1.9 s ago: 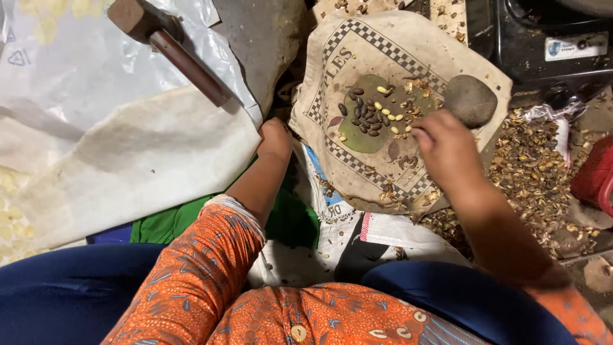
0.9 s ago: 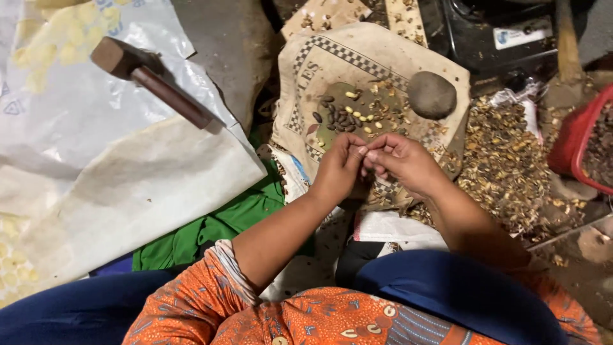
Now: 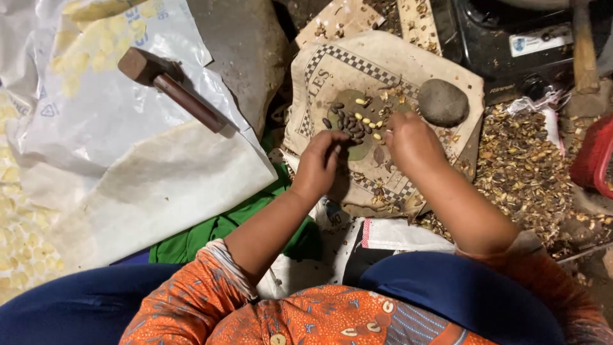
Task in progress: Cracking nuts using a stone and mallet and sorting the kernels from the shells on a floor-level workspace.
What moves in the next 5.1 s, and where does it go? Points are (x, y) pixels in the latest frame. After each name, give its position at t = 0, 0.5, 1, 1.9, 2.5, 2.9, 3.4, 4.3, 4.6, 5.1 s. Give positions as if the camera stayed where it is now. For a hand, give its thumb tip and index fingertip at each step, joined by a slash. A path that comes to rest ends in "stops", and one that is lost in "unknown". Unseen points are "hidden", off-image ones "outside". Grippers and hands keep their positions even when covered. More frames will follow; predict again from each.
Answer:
wooden-handled mallet: (167, 84) (167, 84) (167, 84) (167, 84) (167, 84) (167, 84) (180, 109) (170, 19) (129, 17) (170, 34)
handful of pale yellow kernels: (368, 121) (369, 123) (379, 121) (367, 117) (360, 135) hidden hidden hidden hidden hidden
left hand: (339, 149)/(347, 139) (358, 103)/(365, 98) (351, 91)/(362, 92) (338, 99)/(350, 104) (355, 113)/(372, 119) (280, 63)/(300, 67) (170, 62)/(180, 51) (184, 64)/(178, 59) (197, 43)/(193, 43) (176, 75)/(175, 74)
right hand: (386, 136)/(392, 129) (378, 126)/(377, 120) (377, 127)/(376, 122) (373, 123)/(367, 119) (370, 135)/(360, 129) (332, 135)/(328, 122) (208, 116)/(232, 91) (191, 21)/(224, 3) (156, 11)/(185, 15) (191, 38)/(221, 24)

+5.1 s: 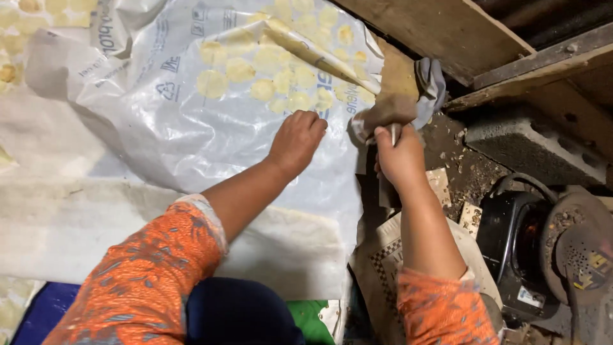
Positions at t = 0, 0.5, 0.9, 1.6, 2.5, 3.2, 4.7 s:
wooden-handled mallet: (389, 132) (437, 96) (368, 116) (368, 112) (431, 81) (420, 84) (354, 105)
left hand: (323, 129)/(322, 127) (346, 110)/(339, 104) (322, 124)/(322, 120) (321, 139)/(314, 122) (325, 115)/(323, 111) (317, 113)/(319, 101) (286, 121)/(295, 113)
right hand: (375, 131)/(390, 137) (429, 99)/(438, 96) (356, 119)/(382, 116) (356, 121)/(382, 118) (415, 81)/(429, 83) (395, 94)/(406, 89) (332, 111)/(353, 122)

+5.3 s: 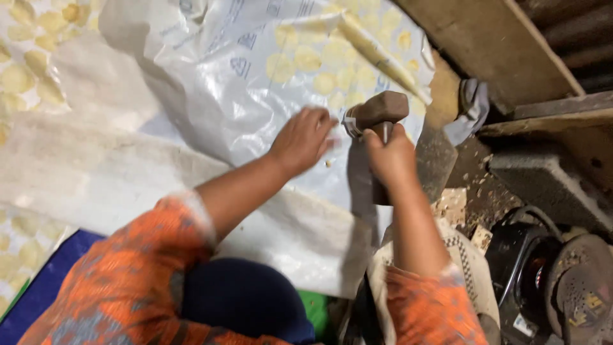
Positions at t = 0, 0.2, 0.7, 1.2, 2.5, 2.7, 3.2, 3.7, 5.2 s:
wooden-handled mallet: (380, 127) (396, 124) (405, 126) (484, 123) (416, 149) (408, 150) (430, 147) stops
slotted ladle with wooden handle: (578, 311) (578, 311) (578, 311) (578, 311) (578, 311) (578, 311) (584, 317) outside (593, 313)
left hand: (331, 148)/(332, 132) (333, 176)/(331, 171) (327, 185)/(328, 175) (345, 137)/(355, 121) (319, 134)/(309, 91) (306, 131)/(297, 88) (208, 135)/(221, 73) (363, 342)/(396, 305) (358, 322)/(374, 284)
right hand: (366, 138)/(386, 138) (379, 125)/(401, 126) (381, 126)/(405, 133) (457, 125)/(473, 126) (397, 154)/(423, 158) (386, 167)/(399, 167) (531, 322)/(543, 338) (548, 342)/(554, 328) (520, 309)/(521, 303)

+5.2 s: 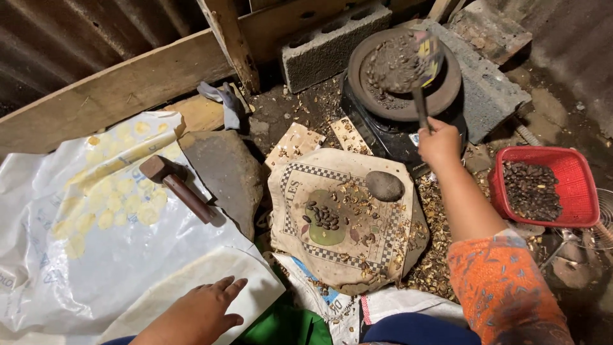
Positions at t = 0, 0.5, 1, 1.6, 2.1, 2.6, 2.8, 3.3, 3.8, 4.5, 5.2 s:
round grey stone: (384, 186) (384, 186) (384, 186) (384, 186) (408, 172) (385, 193) (395, 191) (387, 200) (387, 184) (384, 204) (373, 183)
slotted ladle with wooden handle: (417, 84) (416, 90) (429, 79) (439, 118) stops
left hand: (238, 323)/(244, 281) (238, 318)/(244, 276) (250, 299)/(255, 262) (361, 232)/(349, 188) (371, 207)/(368, 204) (368, 197)/(366, 187) (367, 197)/(368, 187) (371, 194)/(368, 190) (364, 193)/(362, 186) (365, 193)/(367, 188) (360, 194)/(356, 190)
right hand: (423, 132)/(427, 123) (436, 145)/(439, 126) (453, 115)/(459, 104) (401, 215)/(395, 209) (399, 177)/(404, 160) (385, 201)/(386, 181) (389, 196)/(397, 178) (387, 211)/(390, 191) (385, 191)/(393, 175) (385, 213)/(386, 192) (373, 189)/(383, 174)

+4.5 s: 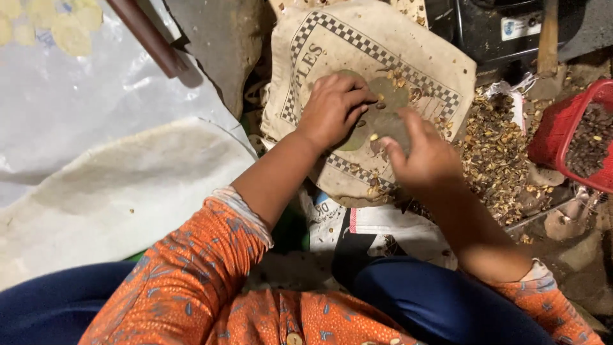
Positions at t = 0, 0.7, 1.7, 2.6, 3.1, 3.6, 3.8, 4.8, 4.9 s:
round grey stone: (393, 132) (386, 99) (420, 79) (377, 99) (374, 108) (379, 101) (374, 99) (379, 98) (374, 103)
left hand: (367, 108)/(371, 101) (360, 109)/(356, 101) (356, 105)/(356, 86) (356, 109)/(356, 89) (364, 109)/(358, 102) (351, 108)/(350, 93) (353, 109)/(353, 97) (350, 104)/(350, 92) (350, 105)/(350, 95)
right hand: (387, 142)/(396, 113) (386, 110)/(406, 89) (405, 98)/(420, 67) (375, 120)/(373, 94) (381, 131)/(384, 99) (382, 115)/(398, 91) (378, 116)/(391, 90) (380, 115)/(382, 86) (374, 116)/(377, 87)

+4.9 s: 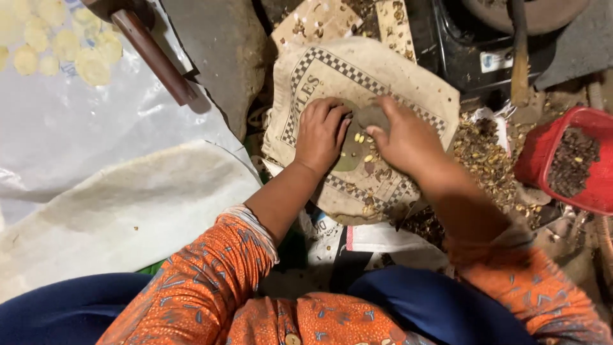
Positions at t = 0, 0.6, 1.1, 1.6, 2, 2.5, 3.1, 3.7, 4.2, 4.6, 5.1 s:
round grey stone: (374, 119) (381, 116) (381, 134) (389, 113) (375, 121) (381, 116) (369, 114) (371, 124) (407, 114) stops
left hand: (349, 120)/(349, 111) (351, 128)/(349, 112) (357, 128)/(352, 122) (349, 128)/(349, 115) (359, 126)/(352, 120) (348, 124)/(352, 111) (354, 126)/(352, 106) (357, 136)/(351, 121) (357, 131)/(355, 124) (340, 124)/(346, 125) (341, 169)/(347, 167)
right hand: (373, 130)/(375, 103) (380, 125)/(388, 99) (383, 149)/(387, 121) (386, 120)/(397, 93) (379, 142)/(391, 113) (380, 129)/(389, 102) (371, 129)/(380, 100) (369, 137)/(376, 111) (461, 149)/(460, 147) (500, 145)/(509, 147) (501, 131)/(508, 128)

